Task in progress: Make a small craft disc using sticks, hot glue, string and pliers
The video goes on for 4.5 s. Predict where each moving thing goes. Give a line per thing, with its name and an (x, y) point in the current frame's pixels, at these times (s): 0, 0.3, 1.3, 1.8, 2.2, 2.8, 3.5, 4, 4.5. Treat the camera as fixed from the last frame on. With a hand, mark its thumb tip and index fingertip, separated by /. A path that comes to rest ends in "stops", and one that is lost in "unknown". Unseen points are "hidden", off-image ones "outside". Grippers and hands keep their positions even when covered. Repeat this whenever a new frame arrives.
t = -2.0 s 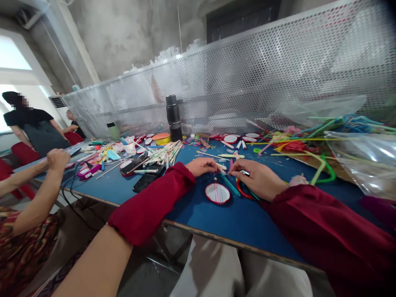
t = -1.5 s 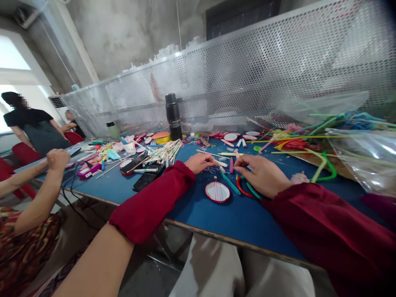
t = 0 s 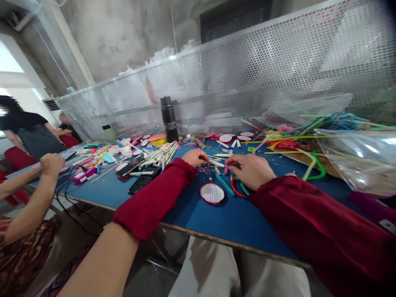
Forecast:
left hand: (205, 163)/(208, 163) (208, 165)/(211, 163) (207, 163)/(208, 162) (210, 165)/(211, 165) (205, 163)/(205, 163) (209, 170)/(210, 167) (206, 162)/(207, 161) (211, 154)/(213, 154) (208, 159)/(212, 158)
right hand: (232, 166)/(226, 167) (226, 163)/(224, 165) (227, 170)/(224, 173) (228, 166)/(226, 167) (224, 173)/(220, 175) (222, 170)/(220, 171) (222, 170)/(219, 172) (252, 156)/(251, 159) (241, 176)/(251, 171)

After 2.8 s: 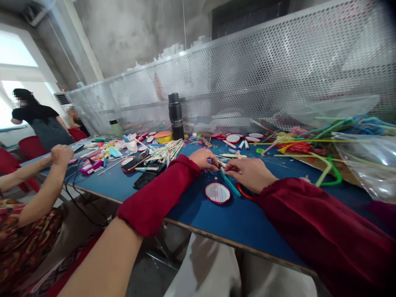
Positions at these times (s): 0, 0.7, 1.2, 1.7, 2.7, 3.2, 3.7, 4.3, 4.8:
teal-handled pliers: (252, 188) (252, 188) (252, 188) (252, 188) (268, 144) (261, 145) (244, 156) (236, 157) (237, 160)
thin wooden stick: hidden hidden hidden hidden (218, 158) (214, 137) (218, 144) (221, 147) (221, 147)
left hand: (215, 169)/(216, 166) (212, 161)/(213, 160) (218, 153)/(220, 153) (215, 158)/(218, 158) (213, 156)/(214, 156) (206, 141)/(212, 140) (217, 144)/(225, 143) (219, 147)/(226, 149) (219, 148)/(225, 149)
right hand: (229, 170)/(226, 171) (229, 170)/(226, 172) (262, 157)/(260, 160) (249, 177)/(260, 172) (278, 142)/(253, 144) (261, 154)/(251, 156) (238, 164)/(244, 166) (238, 168)/(240, 167) (234, 171)/(238, 170)

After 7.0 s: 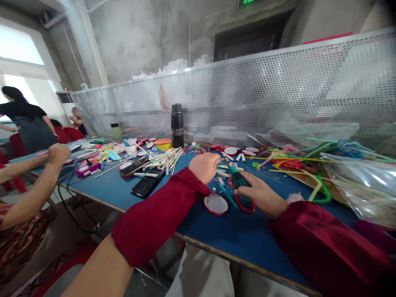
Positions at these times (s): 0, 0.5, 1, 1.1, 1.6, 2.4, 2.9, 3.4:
left hand: (219, 159)/(219, 164) (221, 159)/(220, 161) (220, 158)/(219, 163) (220, 158)/(219, 163) (221, 159)/(220, 162) (225, 160)/(223, 163) (219, 154)/(220, 156) (219, 158)/(221, 159)
right hand: (237, 188)/(230, 181) (236, 188)/(230, 181) (235, 187)/(230, 182) (235, 187)/(231, 182) (235, 186)/(232, 182) (238, 188)/(240, 175) unknown

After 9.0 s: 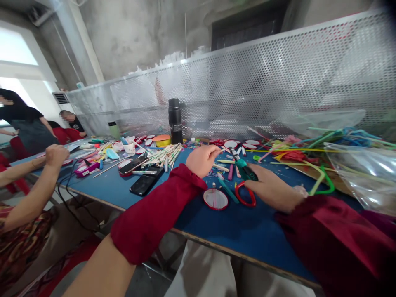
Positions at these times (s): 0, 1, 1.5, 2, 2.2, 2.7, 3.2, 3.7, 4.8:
teal-handled pliers: (244, 170) (237, 173) stops
left hand: (220, 150)/(221, 154) (220, 154)/(220, 160) (221, 156)/(220, 160) (220, 155)/(220, 158) (220, 154)/(220, 158) (220, 154)/(220, 159) (221, 154)/(219, 159) (221, 154)/(220, 159) (220, 155)/(219, 163)
right hand: (245, 178)/(237, 168) (236, 180)/(233, 176) (234, 180)/(229, 174) unknown

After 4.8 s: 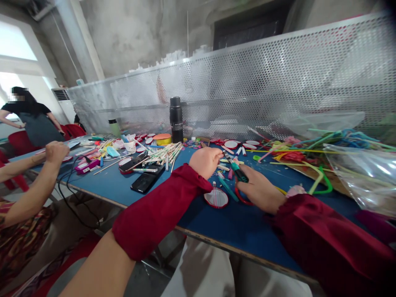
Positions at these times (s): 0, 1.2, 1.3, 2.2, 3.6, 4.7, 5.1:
left hand: (222, 154)/(220, 162) (219, 153)/(224, 154) (220, 152)/(223, 155) (222, 154)/(223, 160) (222, 151)/(222, 161) (221, 154)/(220, 157) (222, 151)/(223, 155)
right hand: (235, 181)/(230, 171) (237, 180)/(233, 163) (237, 180)/(232, 163) unknown

